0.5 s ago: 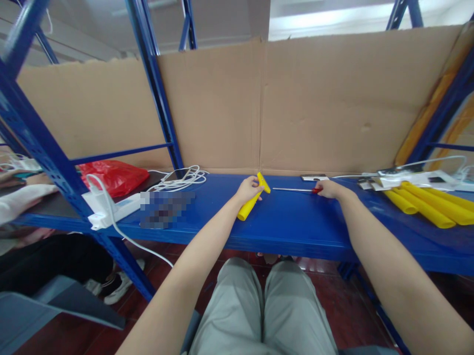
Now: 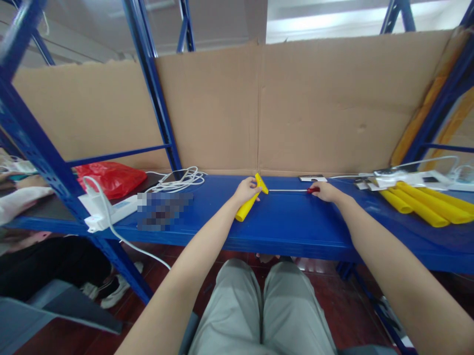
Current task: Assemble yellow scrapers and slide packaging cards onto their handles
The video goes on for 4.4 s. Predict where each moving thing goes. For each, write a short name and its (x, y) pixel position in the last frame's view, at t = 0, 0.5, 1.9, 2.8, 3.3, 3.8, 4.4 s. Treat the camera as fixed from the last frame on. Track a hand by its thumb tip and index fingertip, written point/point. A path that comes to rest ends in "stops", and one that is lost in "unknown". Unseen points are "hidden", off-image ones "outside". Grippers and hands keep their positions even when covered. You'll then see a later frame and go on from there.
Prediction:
red-handled screwdriver: (303, 190) (305, 186) (299, 184) (299, 184) (300, 185) (294, 183) (293, 183)
right hand: (314, 193)/(308, 193) (312, 190)/(311, 189) (308, 188)/(306, 187) (309, 187)/(307, 187) (308, 189)/(306, 189) (305, 186)/(301, 187) (300, 186)/(303, 184)

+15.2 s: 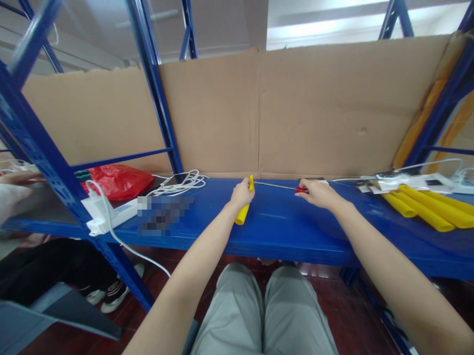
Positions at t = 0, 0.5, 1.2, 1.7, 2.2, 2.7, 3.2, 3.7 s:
yellow plastic scraper: (244, 205) (245, 205) (245, 205) (253, 201) (252, 199) (256, 200) (257, 201) (264, 202)
red-handled screwdriver: (291, 188) (291, 191) (292, 191) (293, 190) (296, 194) (301, 194) (309, 196) (312, 194)
left hand: (252, 190)/(251, 184) (252, 191)/(252, 184) (253, 191)/(252, 184) (255, 192)/(255, 182) (256, 196)/(254, 188) (259, 197)/(256, 190) (256, 193)/(260, 192) (266, 197)/(265, 195)
right hand: (297, 192)/(301, 192) (295, 194)/(299, 196) (296, 194)/(298, 198) (297, 193)/(296, 194) (300, 195)/(299, 197) (305, 195)/(305, 197) (313, 198)/(313, 198) (318, 195)/(316, 194)

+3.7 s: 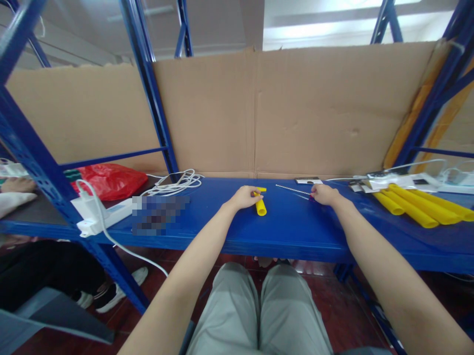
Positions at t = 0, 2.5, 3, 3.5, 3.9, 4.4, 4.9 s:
black and white packaging card: (309, 180) (301, 181) (307, 188) (310, 185) (306, 175) (296, 163) (284, 173)
right hand: (312, 194)/(310, 194) (304, 188)/(306, 187) (310, 188)/(318, 187) (312, 189)/(320, 187) (315, 179)/(319, 181) (306, 162)/(310, 167) (295, 168)/(298, 173)

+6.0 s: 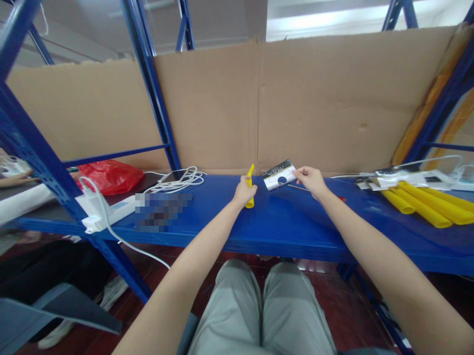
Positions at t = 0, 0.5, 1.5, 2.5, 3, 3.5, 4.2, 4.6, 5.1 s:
yellow plastic scraper: (250, 187) (252, 188) (254, 190) (244, 185) (245, 185) (263, 186) (267, 192) stops
black and white packaging card: (279, 175) (277, 176) (276, 177) (269, 177) (265, 178) (260, 179) stops
left hand: (253, 186)/(250, 179) (251, 184)/(248, 180) (257, 184)/(257, 182) (240, 180)/(242, 179) (242, 180)/(244, 177) (247, 173)/(250, 173) (251, 176)/(254, 175) stops
right hand: (289, 169)/(294, 175) (287, 171)/(291, 175) (286, 172)/(290, 176) (284, 179)/(284, 177) (280, 180)/(282, 178) (274, 182)/(278, 182) (272, 184)/(278, 183) (269, 179)/(275, 178) (273, 182)/(277, 181)

